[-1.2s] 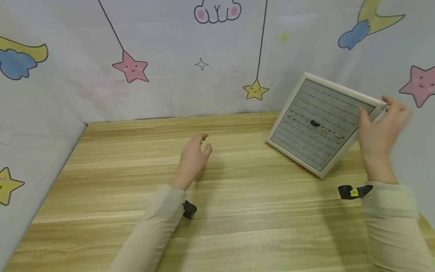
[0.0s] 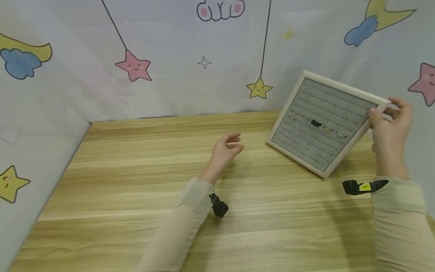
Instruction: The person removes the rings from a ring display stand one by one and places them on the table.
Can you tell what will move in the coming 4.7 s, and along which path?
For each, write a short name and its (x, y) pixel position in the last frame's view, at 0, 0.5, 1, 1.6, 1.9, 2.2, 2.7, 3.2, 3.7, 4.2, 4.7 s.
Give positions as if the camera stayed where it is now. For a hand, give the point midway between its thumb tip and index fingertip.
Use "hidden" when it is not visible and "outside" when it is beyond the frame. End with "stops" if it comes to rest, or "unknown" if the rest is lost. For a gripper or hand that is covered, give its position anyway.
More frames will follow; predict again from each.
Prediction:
framed gray ring display stand: (322, 123) (306, 124) (285, 128) (272, 130) stops
thin silver ring: hidden hidden (250, 126) (250, 126) (245, 126) (245, 126) (246, 127) (244, 128) (222, 125) (185, 129) (153, 146)
left hand: (238, 140) (243, 137) (243, 132) (241, 128) (241, 129) (242, 129) (242, 130) (240, 130) (220, 125) (182, 131) (150, 144)
right hand: (374, 103) (353, 102) (325, 100) (307, 100) stops

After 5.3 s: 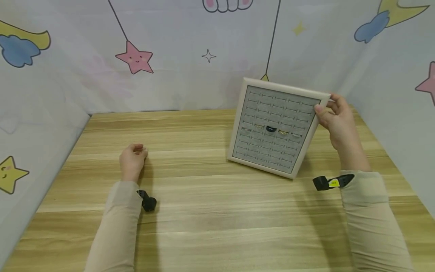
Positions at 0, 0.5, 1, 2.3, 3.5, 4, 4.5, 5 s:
dark silver ring: (246, 129) (246, 129) (246, 129) (246, 129) (247, 132) (244, 132) (211, 126) (179, 134)
left hand: (143, 148) (143, 147) (150, 135) (241, 130) (244, 133) (239, 134) (210, 125) (178, 133)

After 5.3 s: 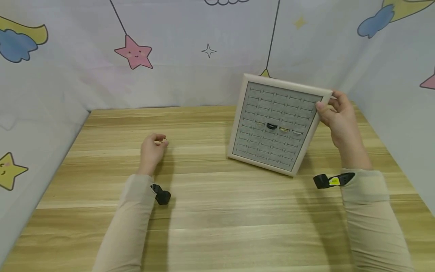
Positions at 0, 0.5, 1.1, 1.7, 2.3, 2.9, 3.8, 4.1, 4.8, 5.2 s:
dark silver ring: (165, 140) (157, 145) (155, 145) stops
thin gold ring: (260, 123) (260, 123) (260, 123) (260, 123) (260, 123) (260, 123) (261, 125) (256, 124) (202, 125) (175, 136)
left hand: (164, 139) (156, 145) (154, 144) (170, 130) (226, 119) (252, 125) (258, 130) (253, 129) (200, 126) (174, 135)

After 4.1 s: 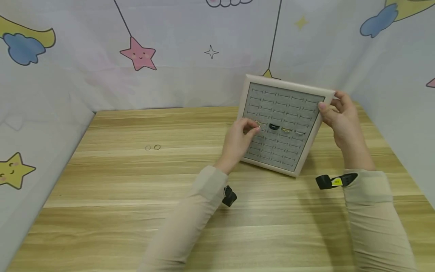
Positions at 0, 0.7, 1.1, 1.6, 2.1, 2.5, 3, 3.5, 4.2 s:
thin gold ring: (258, 124) (204, 126) (178, 136) (169, 145) stops
left hand: (255, 129) (203, 126) (177, 135) (167, 143) (167, 144) (172, 133) (213, 118) (255, 127) (269, 129)

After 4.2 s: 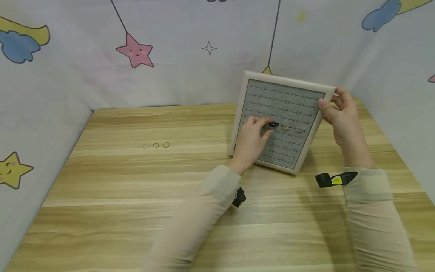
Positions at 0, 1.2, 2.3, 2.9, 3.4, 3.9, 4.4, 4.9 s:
wide black ring: (273, 125) (263, 125) (193, 132) (181, 143) stops
left hand: (269, 127) (260, 129) (193, 132) (181, 142) (179, 142) (178, 141) (199, 121) (241, 110)

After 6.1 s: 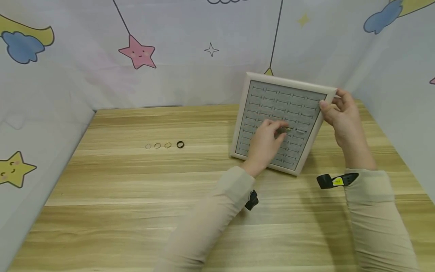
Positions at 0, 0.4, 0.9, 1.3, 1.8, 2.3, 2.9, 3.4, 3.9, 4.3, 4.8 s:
wide gold ring: (287, 129) (287, 130) (285, 131) (267, 126) (231, 125) (206, 133) (194, 143) (191, 144) (191, 144) (191, 144) hidden
left hand: (283, 130) (283, 134) (280, 135) (265, 125) (230, 125) (205, 132) (192, 141) (190, 143) (190, 143) (189, 142) (202, 128)

